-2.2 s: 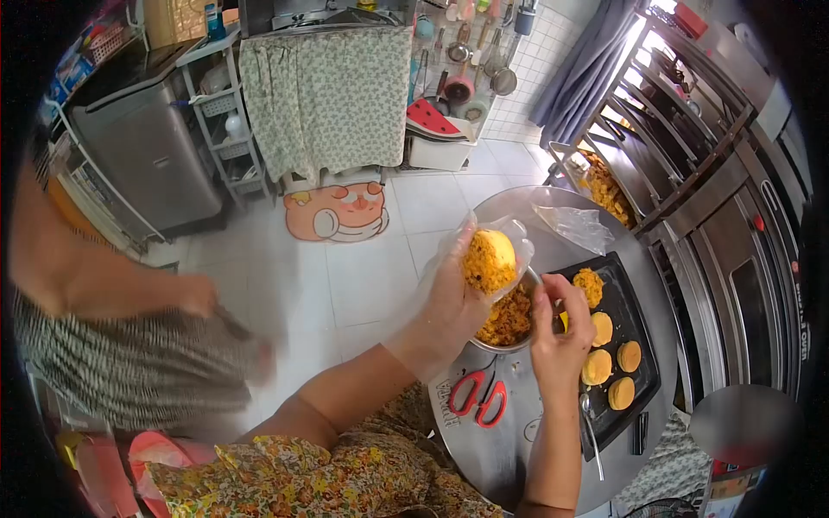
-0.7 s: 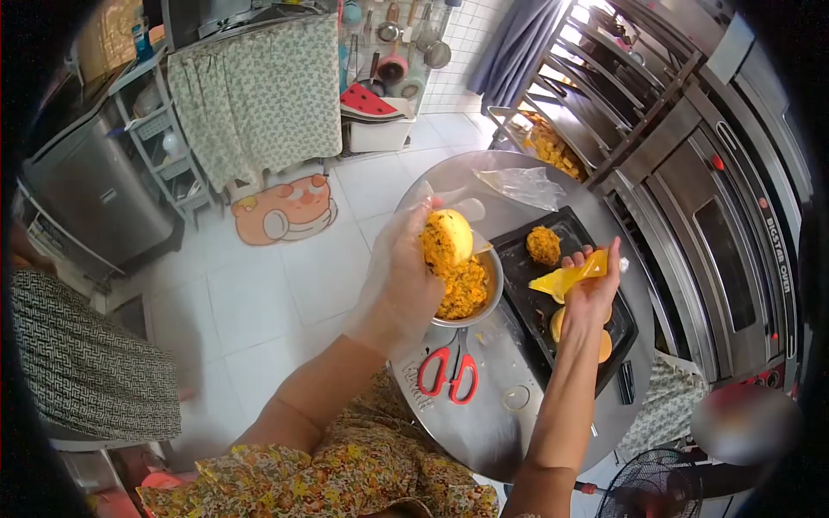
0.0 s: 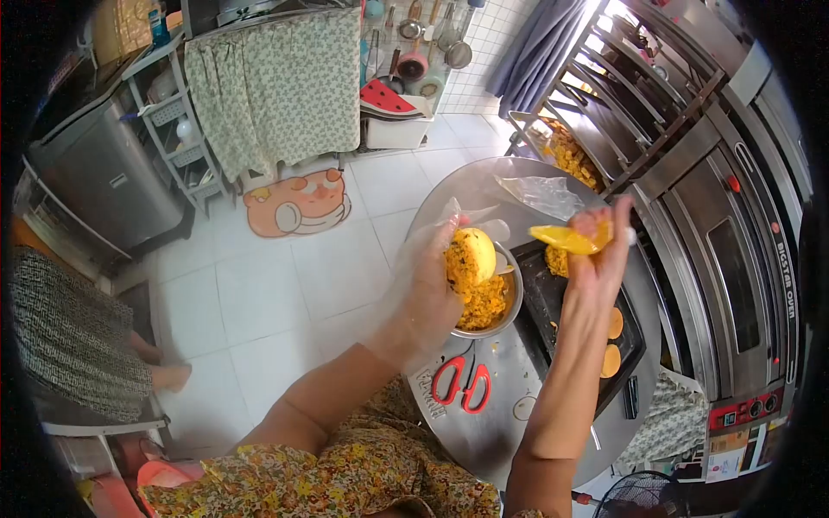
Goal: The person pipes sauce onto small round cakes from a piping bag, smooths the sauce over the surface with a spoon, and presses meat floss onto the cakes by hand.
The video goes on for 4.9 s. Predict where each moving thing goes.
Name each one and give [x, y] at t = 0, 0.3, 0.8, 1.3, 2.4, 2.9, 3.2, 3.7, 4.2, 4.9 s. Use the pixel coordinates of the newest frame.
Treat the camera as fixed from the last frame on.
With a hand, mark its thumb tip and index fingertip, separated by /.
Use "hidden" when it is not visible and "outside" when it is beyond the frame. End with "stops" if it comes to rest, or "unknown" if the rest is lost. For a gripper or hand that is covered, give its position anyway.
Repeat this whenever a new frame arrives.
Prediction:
small round cake with meat floss: [470, 258] [468, 257] [481, 274] [484, 283] [483, 287] [484, 281] [487, 287] [488, 293] [487, 285] [492, 296]
piping bag of yellow sauce: [575, 238] [564, 241] [588, 230] [589, 225] [575, 210] [582, 250] [592, 242] [590, 234] [587, 263] [612, 246]
left hand: [451, 273]/[457, 218] [453, 273]/[455, 221] [487, 289]/[485, 228] [471, 245]/[491, 241] [470, 244]/[499, 244] [451, 231]/[495, 238] [459, 238]/[499, 251] [457, 255]/[492, 264] [459, 242]/[496, 251] [498, 287]/[492, 247]
right hand: [623, 200]/[611, 210] [597, 219]/[580, 225] [580, 182]/[588, 196] [551, 191]/[564, 193] [529, 174]/[542, 177] [537, 212]/[553, 211] [544, 202]/[561, 200] [543, 189]/[563, 188] [537, 216]/[560, 213] [606, 194]/[603, 207]

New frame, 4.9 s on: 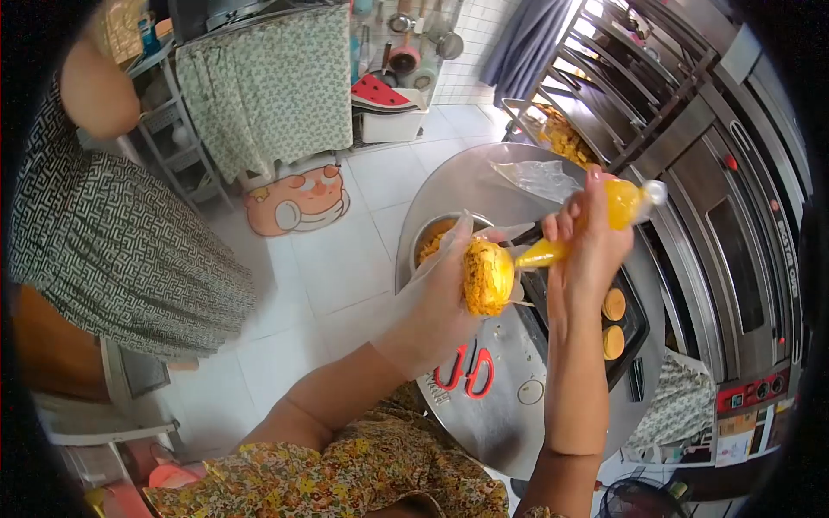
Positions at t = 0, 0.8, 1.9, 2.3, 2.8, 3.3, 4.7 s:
small round cake with meat floss: [488, 277] [453, 246] [482, 266] [483, 266] [483, 265] [485, 279] [468, 290]
piping bag of yellow sauce: [602, 216] [539, 320] stops
metal spoon: hidden [596, 385] [534, 288] [538, 287] [533, 298] [540, 287] [537, 290]
left hand: [494, 268]/[486, 228] [448, 220]/[478, 209] [497, 274]/[484, 219] [502, 271]/[483, 216] [489, 253]/[495, 226] [492, 289]/[487, 236] [482, 243]/[513, 242]
right hand: [596, 168]/[594, 182] [622, 313]/[620, 318] [553, 334]/[540, 300] [558, 329]/[545, 295] [554, 338]/[542, 304] [567, 327]/[552, 288] [566, 328]/[545, 291]

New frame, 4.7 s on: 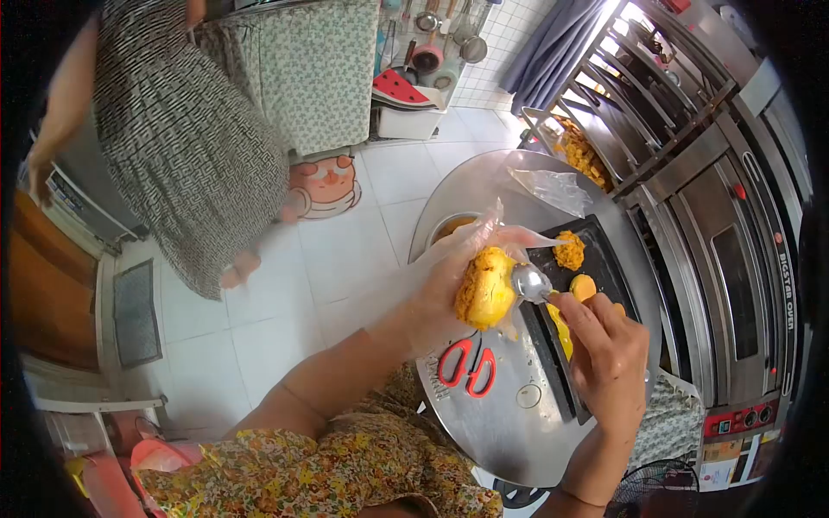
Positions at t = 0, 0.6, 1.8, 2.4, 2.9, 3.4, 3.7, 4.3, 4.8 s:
small round cake with meat floss: [486, 287] [485, 304] [477, 299] [480, 272] [476, 268] [472, 276] [474, 277] [474, 277] [481, 289]
metal spoon: [551, 294] [537, 289] [526, 289] [545, 278] [526, 281] [540, 247] [543, 259] [528, 285] [521, 289]
left hand: [505, 242]/[532, 245] [491, 216]/[539, 258] [476, 211]/[536, 249] [448, 201]/[498, 216] [446, 213]/[491, 209] [498, 285]/[480, 207] [503, 302]/[484, 203] [500, 304]/[485, 216] [505, 278]/[515, 239]
right hand: [574, 333]/[559, 294] [567, 316]/[550, 289] [567, 314]/[543, 289] [574, 322]/[554, 283] [551, 324]/[533, 282] [570, 283]/[553, 249] [570, 290]/[553, 265] [555, 310]/[542, 288] [556, 313]/[533, 283]

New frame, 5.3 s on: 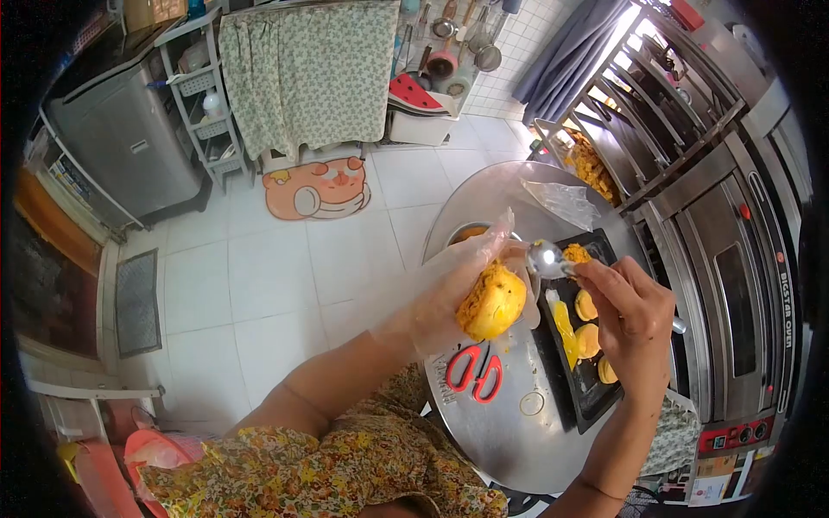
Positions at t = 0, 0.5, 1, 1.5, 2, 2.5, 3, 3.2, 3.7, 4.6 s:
small round cake with meat floss: [492, 302] [483, 312] [476, 303] [484, 303] [469, 243] [453, 212] [461, 214] [466, 218] [495, 244] [505, 247]
metal spoon: [569, 269] [557, 297] [577, 286] [583, 303] [631, 363] hidden hidden hidden hidden hidden
left hand: [492, 230]/[535, 267] [495, 218]/[544, 256] [482, 216]/[538, 258] [487, 218]/[540, 254] [456, 193]/[500, 200] [412, 175]/[451, 176] [420, 188]/[459, 177] [426, 179]/[462, 177] [476, 247]/[463, 179] [513, 257]/[493, 198]
right hand: [588, 289]/[586, 270] [564, 313]/[556, 295] [569, 305]/[557, 273] [567, 313]/[567, 292] [613, 381]/[615, 377] [530, 306]/[526, 293] [489, 281]/[485, 271] [506, 271]/[502, 260] [529, 230]/[526, 220] [533, 248]/[535, 239]

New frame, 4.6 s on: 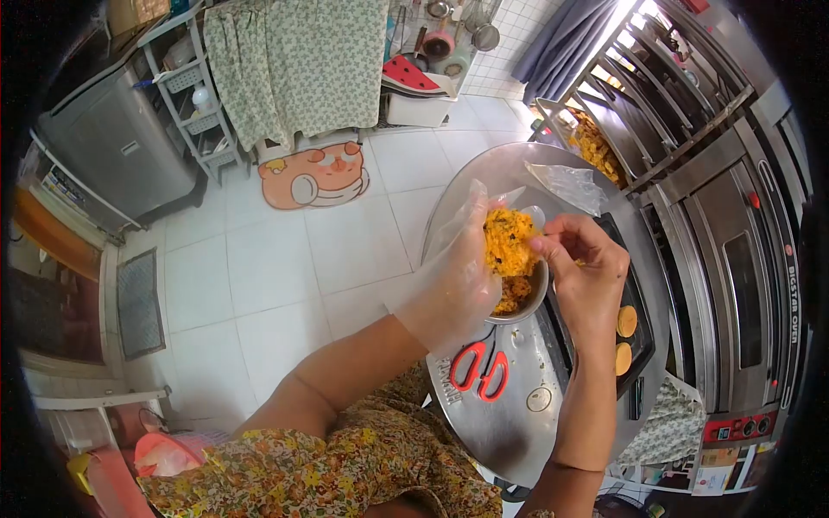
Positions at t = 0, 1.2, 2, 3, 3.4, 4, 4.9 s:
small round cake with meat floss: [510, 241] [489, 223] [506, 243] [483, 221] [484, 225] [485, 228] [477, 228]
left hand: [520, 252]/[497, 186] [490, 219]/[486, 176] [507, 232]/[510, 193] [500, 222]/[483, 167] [489, 205]/[490, 180] [452, 189]/[484, 188] [463, 188]/[488, 173]
right hand: [542, 241]/[544, 231] [550, 243]/[548, 239] [538, 233]/[538, 223] [497, 281]/[492, 269] [534, 243]/[533, 234] [516, 249]/[521, 245] [534, 257]/[535, 252]

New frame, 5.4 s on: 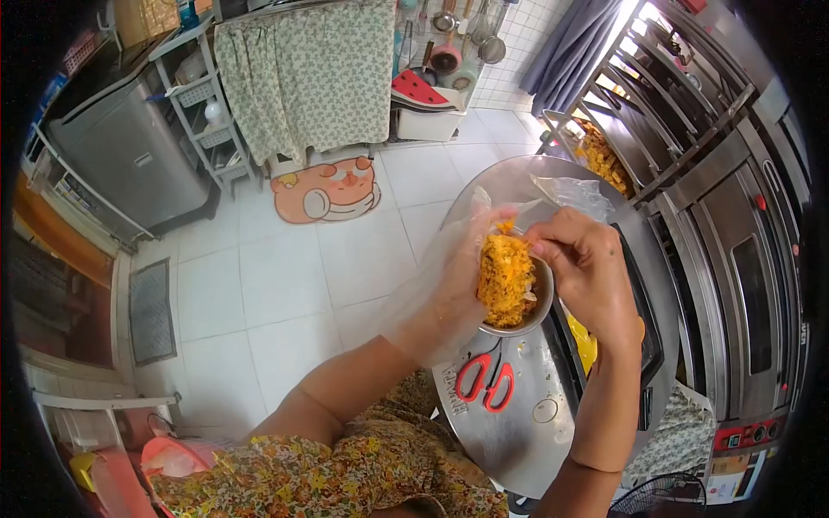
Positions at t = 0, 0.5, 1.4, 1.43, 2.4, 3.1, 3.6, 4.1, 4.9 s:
small round cake with meat floss: [505, 271] [501, 269] [501, 254] [501, 254] [500, 258] [542, 247] [510, 257] [491, 233] [492, 237]
left hand: [472, 207]/[509, 217] [497, 224]/[507, 211] [490, 222]/[496, 203] [485, 217]/[497, 204] [492, 233]/[498, 198] [502, 255]/[510, 211] [519, 267]/[523, 227] [483, 253]/[494, 192] [490, 266]/[502, 200]
right hand: [535, 250]/[527, 240] [515, 272]/[517, 262] [516, 287]/[525, 283] [514, 286]/[523, 283] [523, 274]/[540, 249] [542, 258]/[579, 234] [529, 270]/[535, 263] [500, 295]/[495, 289] [537, 273]/[536, 262]

